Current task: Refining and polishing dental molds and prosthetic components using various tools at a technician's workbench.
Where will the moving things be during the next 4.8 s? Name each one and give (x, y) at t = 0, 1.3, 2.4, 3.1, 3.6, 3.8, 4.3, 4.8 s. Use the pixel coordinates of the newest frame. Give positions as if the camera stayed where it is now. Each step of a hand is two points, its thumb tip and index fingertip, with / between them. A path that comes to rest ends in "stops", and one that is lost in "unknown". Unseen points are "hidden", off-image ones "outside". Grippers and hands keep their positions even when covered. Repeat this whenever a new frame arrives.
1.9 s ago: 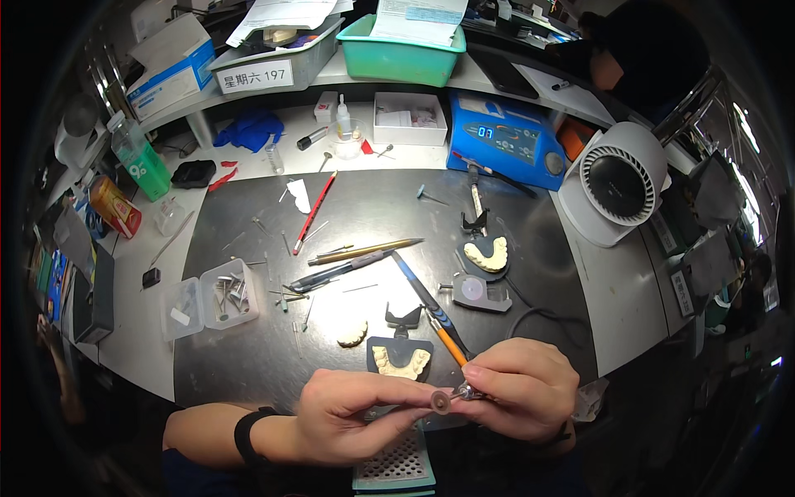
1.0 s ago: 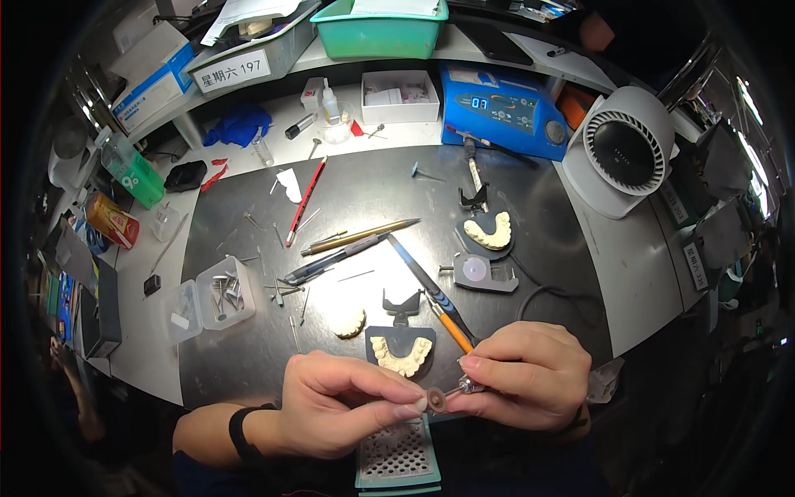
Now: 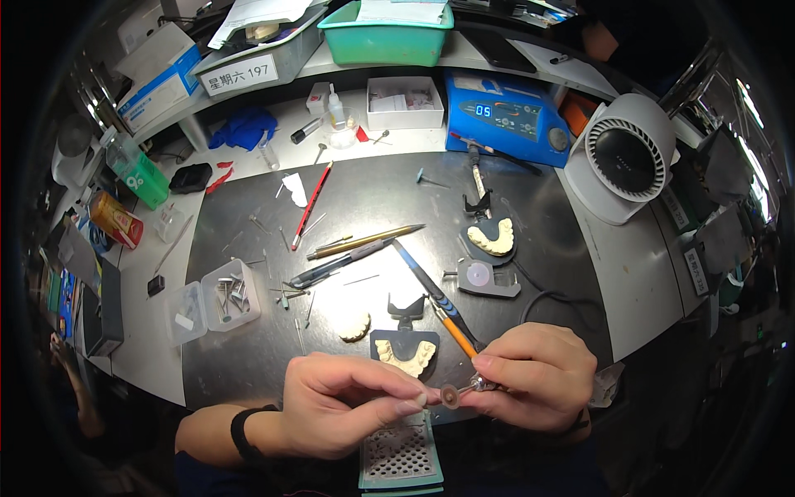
rotary handpiece with polishing disc: (482, 383) (486, 377) (509, 414) (482, 389) stops
plaster dental model on angular dark base: (404, 353) (411, 356) (428, 407) (424, 411) stops
left hand: (407, 406)/(419, 392) (396, 388)/(402, 365) (413, 442)/(429, 389) (405, 442)/(429, 398) stops
right hand: (454, 400)/(479, 365) (450, 394)/(474, 355) (458, 426)/(470, 381) (459, 412)/(479, 370) (457, 414)/(475, 370) unknown

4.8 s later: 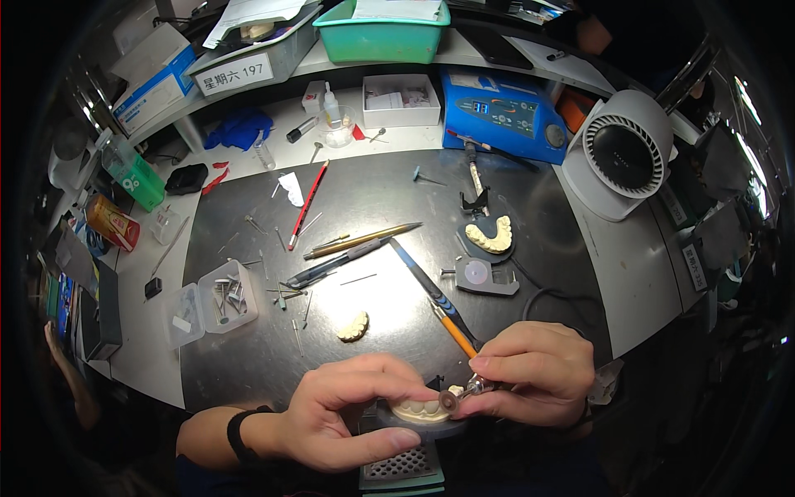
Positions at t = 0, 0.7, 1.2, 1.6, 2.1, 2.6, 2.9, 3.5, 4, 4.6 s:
rotary handpiece with polishing disc: (479, 385) (480, 388) (480, 390) (478, 386) (498, 397) (442, 403) (444, 401) (450, 395) (491, 422) (487, 424)
plaster dental model on angular dark base: (424, 414) (424, 414) (422, 412) (424, 403) (425, 394) (380, 364) (383, 365) (388, 366) (411, 407) (415, 407)

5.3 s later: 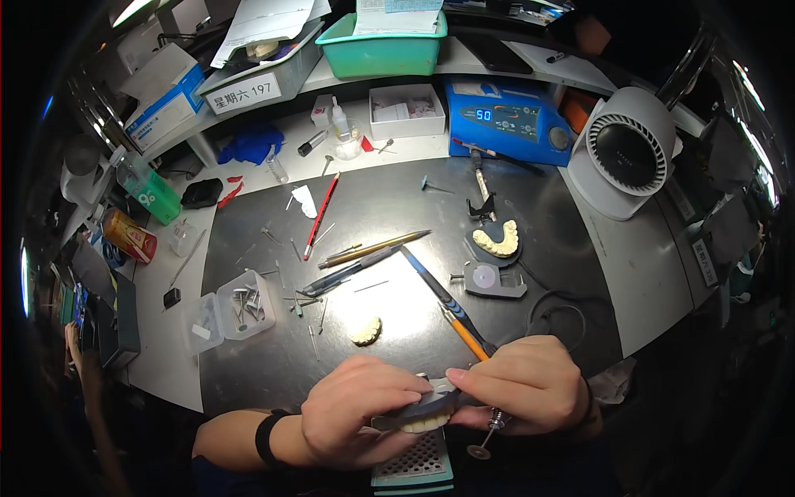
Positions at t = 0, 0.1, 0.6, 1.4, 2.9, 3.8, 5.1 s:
rotary handpiece with polishing disc: (498, 419) (497, 418) (502, 415) (501, 418) (574, 244) hidden (599, 314)
plaster dental model on angular dark base: (420, 410) (419, 410) (437, 402) (435, 403) (403, 274) (127, 342) (195, 421)
gray work tray with paperwork: (116, 318) (116, 318) (116, 318) (116, 318) (116, 318) (115, 328) (156, 379)
left hand: (418, 424)/(414, 391) (419, 428)/(417, 392) (423, 454)/(406, 407) (430, 446)/(440, 378) (374, 266)/(406, 232) (113, 341)/(114, 333) (165, 417)/(189, 402)
right hand: (454, 417)/(457, 373) (455, 413)/(457, 375) (460, 402)/(463, 378) (463, 422)/(465, 371) (564, 233)/(570, 219) (499, 276)/(491, 235) (486, 238)/(492, 226)

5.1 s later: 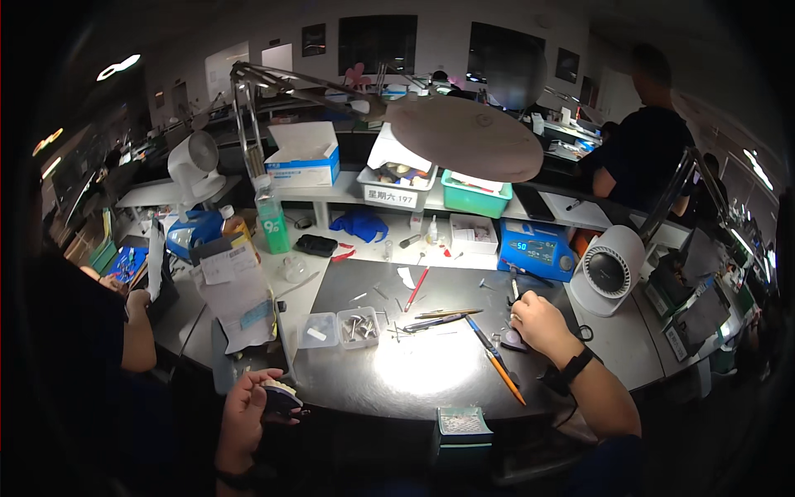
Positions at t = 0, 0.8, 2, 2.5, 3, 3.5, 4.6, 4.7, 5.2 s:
plaster dental model on angular dark base: (280, 396) (200, 361) (337, 397) (394, 401) (199, 402) (216, 321) (310, 298) (310, 298) hidden
plaster dental model on rounded dark base: (518, 313) (224, 331) (365, 378) (410, 377) (221, 369) (247, 315) (327, 287) (327, 287) hidden
gray work tray with paperwork: (251, 352) (251, 352) (344, 380) (396, 391) (230, 373) (256, 331) (295, 296) stops
clear plastic box of burs: (358, 328) (358, 328) hidden hidden (356, 327) (379, 306) (389, 297) stops
amber tea bottle with red label: (234, 226) (234, 226) (234, 226) (234, 226) (234, 226) (234, 226) (228, 240) (213, 245) (273, 450)
left hand: (257, 382)/(275, 382) (257, 387)/(252, 370) (205, 389)/(218, 382) (309, 387)/(327, 366) (213, 391)/(198, 364) (227, 329)/(241, 315) (235, 247)/(223, 226) (218, 256)/(204, 235) (286, 454)/(256, 412)
right hand: (512, 322)/(517, 315) (261, 344)/(260, 337) (406, 419)/(406, 407) (461, 420)/(457, 408) (377, 343)/(378, 337) (391, 330)/(394, 329) outside/(455, 484) outside unknown

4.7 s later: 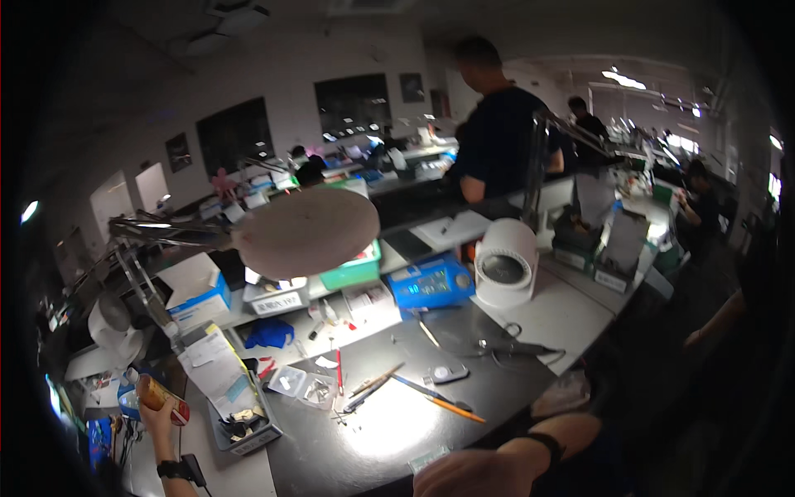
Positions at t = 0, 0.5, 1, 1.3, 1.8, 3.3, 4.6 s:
amber tea bottle with red label: (160, 399) outside outside outside outside outside hidden
left hand: (169, 406)/(149, 391) outside outside outside outside outside outside

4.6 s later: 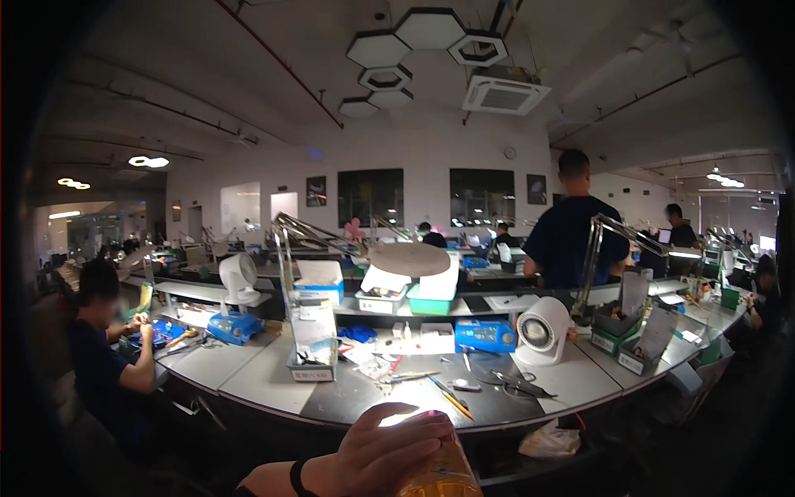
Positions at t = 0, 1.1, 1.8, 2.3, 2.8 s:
amber tea bottle with red label: (437, 470) (426, 428) (435, 417) stops
left hand: (437, 479)/(442, 444) (418, 422)/(423, 403) (429, 417)/(441, 390) (429, 412)/(441, 386) (438, 416)/(446, 384)

